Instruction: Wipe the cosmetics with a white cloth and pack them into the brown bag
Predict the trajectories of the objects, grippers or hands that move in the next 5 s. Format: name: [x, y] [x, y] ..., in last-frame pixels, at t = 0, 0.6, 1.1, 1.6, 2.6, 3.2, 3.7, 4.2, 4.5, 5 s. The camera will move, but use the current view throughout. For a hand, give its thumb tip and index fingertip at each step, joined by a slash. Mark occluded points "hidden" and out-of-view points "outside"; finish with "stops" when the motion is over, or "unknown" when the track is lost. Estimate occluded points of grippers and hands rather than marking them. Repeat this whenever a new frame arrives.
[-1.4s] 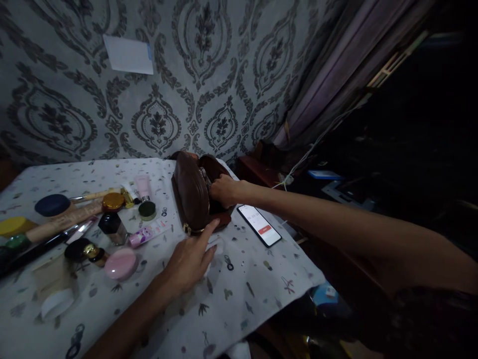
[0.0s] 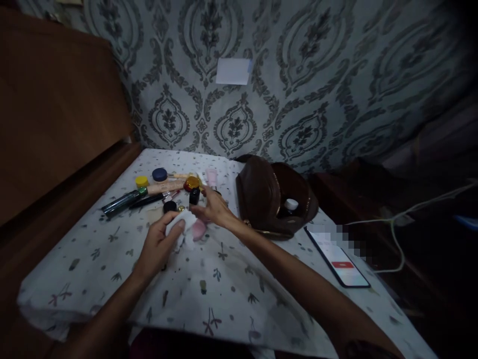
white cloth: [181, 223] [197, 215] [198, 223] [199, 224] [179, 218] [182, 219] [185, 220] [203, 221] [199, 221] [187, 225]
foundation bottle with black cap: [194, 198] [200, 214] [206, 231] [210, 229] [194, 226] [199, 230] [204, 228] [216, 245] [213, 243] [203, 239]
left hand: [186, 219]/[188, 218] [194, 221]/[205, 204] [202, 217]/[215, 214] [205, 224]/[208, 213] [190, 206]/[186, 206] [193, 211]/[186, 207] [191, 210]/[194, 215] [209, 230]/[212, 210] [206, 227]/[208, 211] [189, 208]/[195, 213]
right hand: [192, 206]/[196, 188] [193, 225]/[194, 218] [198, 236]/[198, 228] [200, 236]/[209, 233] [200, 244]/[198, 239] [207, 238]/[202, 236] [210, 235]/[207, 233] [220, 230]/[211, 233] [217, 229]/[209, 233] [208, 236]/[200, 238]

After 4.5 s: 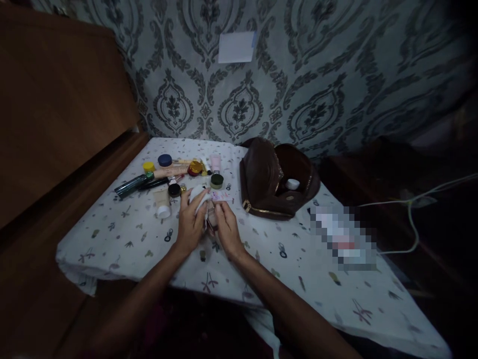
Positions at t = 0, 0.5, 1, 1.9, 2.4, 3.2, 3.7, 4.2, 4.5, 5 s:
white cloth: [199, 196] [188, 200] [186, 201] [182, 201] [185, 200] [189, 197] [211, 212] [209, 219] [206, 207] [205, 203]
foundation bottle with black cap: [211, 216] [201, 213] [210, 217] [196, 213] [201, 209] [202, 209] [211, 200] [212, 199] [210, 204] [206, 208]
left hand: [205, 202]/[207, 188] [189, 184]/[196, 191] unknown
right hand: [215, 204]/[209, 209] [206, 209]/[200, 213] [209, 205]/[207, 203] [200, 220]/[195, 207] [206, 208]/[203, 203] [205, 209]/[204, 199] [212, 203]/[215, 197] [218, 198]/[212, 197] [212, 206]/[212, 198] [209, 205]/[209, 199]

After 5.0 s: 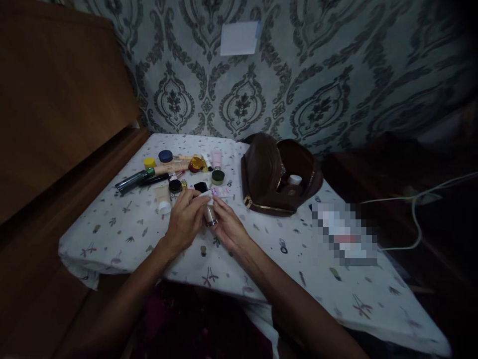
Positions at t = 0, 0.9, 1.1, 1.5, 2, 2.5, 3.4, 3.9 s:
white cloth: [206, 198] [205, 207] [197, 191] [205, 212] [201, 196] [193, 204] [203, 203] [223, 216]
left hand: [203, 203]/[212, 199] [200, 212]/[209, 208] [194, 198]/[203, 193] [202, 217]/[212, 212] [198, 198]/[206, 192] [197, 195]/[201, 191] [206, 188]/[208, 186] [225, 220]/[227, 199]

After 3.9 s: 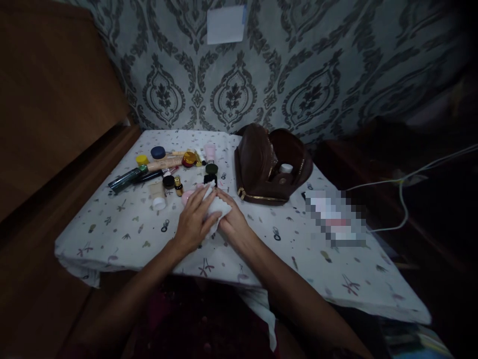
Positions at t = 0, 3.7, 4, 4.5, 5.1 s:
white cloth: [215, 207] [220, 219] [219, 218] [216, 226] [216, 226]
left hand: [217, 211]/[218, 191] [224, 208]/[228, 210] [227, 205]/[232, 210] [225, 209]/[227, 212] [226, 210]/[231, 212]

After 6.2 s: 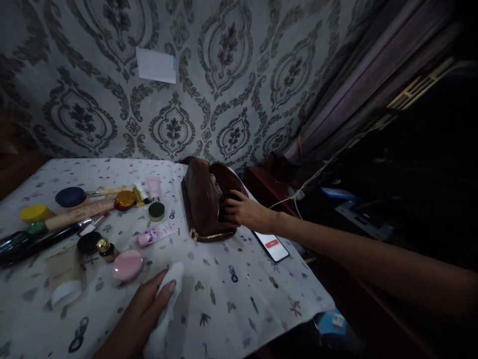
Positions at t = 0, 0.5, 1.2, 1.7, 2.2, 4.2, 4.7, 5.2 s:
white cloth: [167, 306] [165, 307] [165, 307] [165, 309] [165, 308] outside outside outside
left hand: [173, 280]/[176, 271] [175, 280]/[183, 271] [176, 279]/[185, 277] [176, 281]/[186, 278] [177, 282]/[186, 277] outside outside unknown
right hand: [231, 218]/[227, 220] [231, 218]/[225, 220] [235, 219]/[223, 216] [232, 209]/[228, 211] [232, 207]/[232, 210] unknown

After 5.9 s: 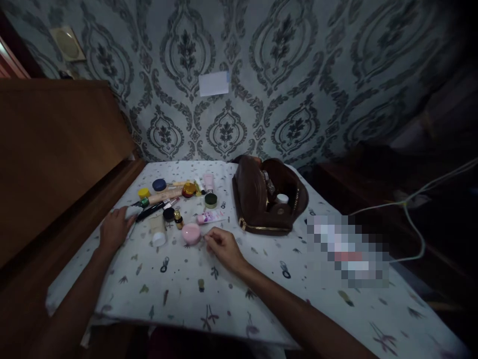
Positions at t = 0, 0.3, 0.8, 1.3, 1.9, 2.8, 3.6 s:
white cloth: [131, 213] [129, 213] [126, 219] stops
long beige cosmetic tube: [166, 194] [166, 194] [166, 194] [166, 194] [166, 194] [162, 196] [155, 181]
right hand: [202, 235]/[205, 243] [206, 235]/[209, 243] [204, 235]/[208, 242] [208, 216]/[209, 221] [206, 192]/[210, 187] [173, 197]/[174, 193] [169, 186]/[167, 178]

